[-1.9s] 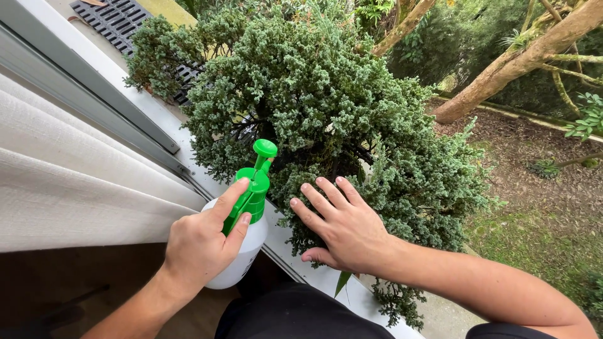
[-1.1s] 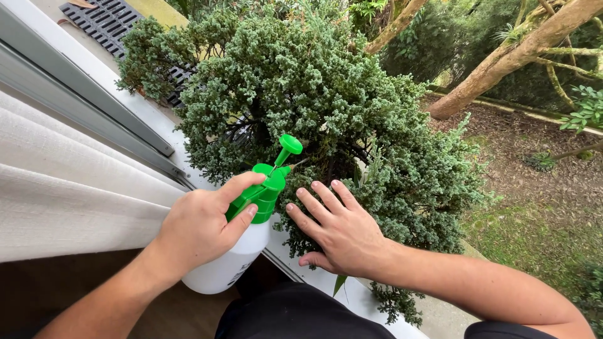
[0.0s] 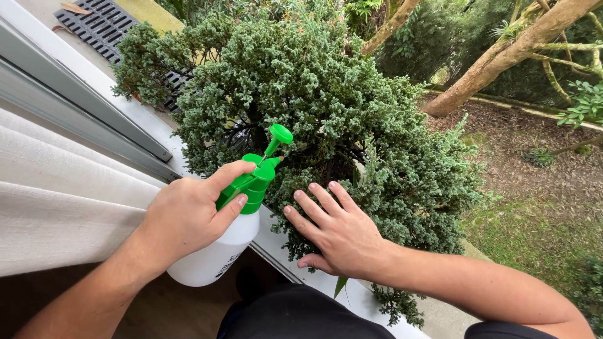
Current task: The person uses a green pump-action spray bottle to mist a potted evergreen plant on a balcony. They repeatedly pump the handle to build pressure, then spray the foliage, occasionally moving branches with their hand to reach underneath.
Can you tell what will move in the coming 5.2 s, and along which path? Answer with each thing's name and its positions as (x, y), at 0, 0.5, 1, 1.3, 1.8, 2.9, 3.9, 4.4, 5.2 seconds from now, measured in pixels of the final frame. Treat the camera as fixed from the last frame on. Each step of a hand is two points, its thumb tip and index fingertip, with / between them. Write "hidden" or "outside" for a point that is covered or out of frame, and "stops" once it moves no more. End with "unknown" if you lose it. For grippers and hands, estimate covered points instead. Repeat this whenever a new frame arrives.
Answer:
white spray bottle body: (217, 247) (209, 255) (219, 258) (211, 256) (205, 260) (208, 257) (210, 261) (202, 259) (191, 264)
green pump sprayer head: (254, 177) (246, 181) (261, 185) (254, 183) (247, 184) (249, 184) (252, 187) (242, 181) (231, 181)
left hand: (241, 199)/(248, 166) (235, 201)/(240, 167) (247, 205)/(258, 173) (243, 205)/(253, 165) (234, 206)/(247, 162) (236, 208)/(247, 170) (239, 210)/(248, 174) (230, 202)/(238, 164) (221, 202)/(227, 165)

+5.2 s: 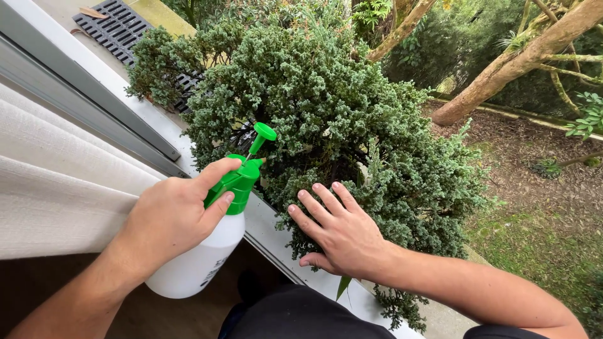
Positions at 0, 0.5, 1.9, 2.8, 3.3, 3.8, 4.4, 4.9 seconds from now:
white spray bottle body: (198, 256) (209, 258) (218, 264) (199, 273) (201, 281) (224, 308) outside outside
green pump sprayer head: (238, 178) (248, 181) (255, 186) (232, 193) (232, 209) (257, 271) outside outside
left hand: (228, 198)/(235, 162) (235, 199)/(244, 164) (242, 209)/(252, 170) (222, 215)/(230, 170) (218, 236)/(218, 182) (227, 299)/(234, 253) outside outside
right hand: (299, 266)/(291, 208) (299, 264)/(292, 207) (299, 263)/(292, 207) (296, 260)/(290, 203) (291, 247)/(287, 188) (279, 310)/(298, 252) outside outside

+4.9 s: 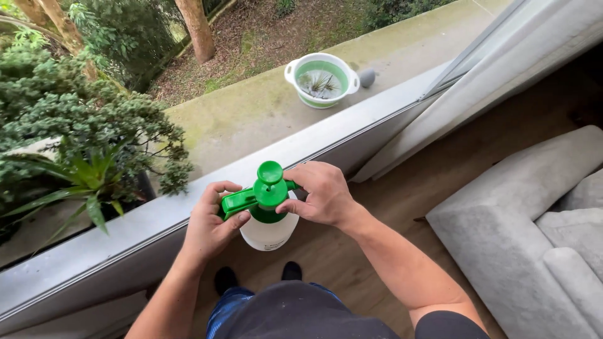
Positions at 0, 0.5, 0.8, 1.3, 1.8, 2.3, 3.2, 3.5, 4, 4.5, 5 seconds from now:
white spray bottle body: (269, 224) (277, 150) (272, 105) (264, 91) (263, 101) (260, 106) (261, 103) (259, 102) (260, 106) (256, 101) (258, 102)
green pump sprayer head: (269, 193) (275, 121) (270, 85) (258, 81) (255, 84) (256, 76) (254, 81) (253, 79) (253, 96) (252, 93) (251, 89)
left hand: (248, 213)/(237, 188) (255, 138)/(243, 122) (253, 101)/(241, 87) (251, 97)/(239, 88) (249, 98)/(237, 91) (265, 84)/(254, 71) (267, 88)/(252, 76) (265, 87)/(249, 69) (252, 102)/(238, 104) (257, 99)/(245, 110) (237, 104)/(230, 85)
right hand: (273, 209)/(282, 182) (281, 125)/(288, 105) (274, 84)/(280, 64) (263, 79)/(263, 62) (260, 84)/(259, 70) (261, 119)/(265, 91) (251, 104)/(252, 75) (252, 106)/(252, 75) (253, 109)/(253, 72) (253, 105)/(251, 76) (254, 110)/(253, 77)

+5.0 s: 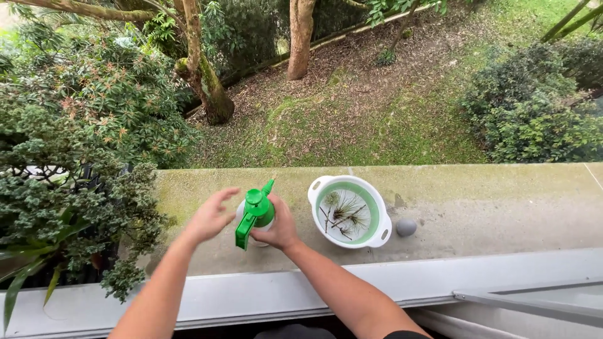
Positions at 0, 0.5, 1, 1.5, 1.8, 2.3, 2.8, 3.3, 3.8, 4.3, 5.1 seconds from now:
left hand: (235, 215)/(239, 190) (269, 227)/(256, 200) (268, 231)/(267, 204) (254, 225)/(251, 182) (266, 226)/(251, 194) (267, 228)/(263, 202) (251, 259)/(238, 225) (230, 230)/(246, 196) (256, 226)/(255, 190) (256, 225)/(239, 180) (254, 224)/(239, 192)
right hand: (247, 232)/(264, 194) (247, 233)/(263, 196) (248, 241)/(280, 203) (249, 238)/(274, 213) (248, 237)/(278, 207) stops

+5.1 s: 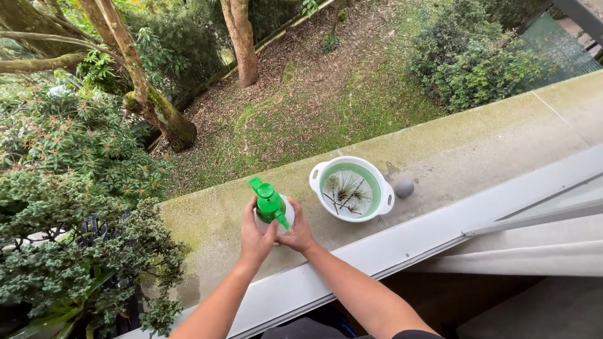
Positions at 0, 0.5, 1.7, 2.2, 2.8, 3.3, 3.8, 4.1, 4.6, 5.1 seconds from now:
green pump sprayer head: (269, 202) (270, 200) (266, 177) (250, 160) (260, 174) (211, 196) (226, 219) (220, 235) (221, 252) (223, 254)
left hand: (274, 223)/(252, 197) (265, 213)/(242, 182) (285, 192)/(262, 180) (273, 176)/(250, 161) (282, 193)/(260, 171) (239, 202)/(195, 174) (238, 219)/(216, 203) (220, 252)/(202, 221) (230, 269)/(210, 261) (238, 268)/(217, 259)
right hand: (269, 238)/(290, 198) (272, 239)/(290, 199) (270, 239)/(282, 197) (272, 239)/(282, 196) (270, 237)/(278, 199) (294, 211)/(291, 181) (250, 245)/(246, 224) (240, 259)/(236, 241) (239, 265)/(234, 253) (240, 262)/(238, 259)

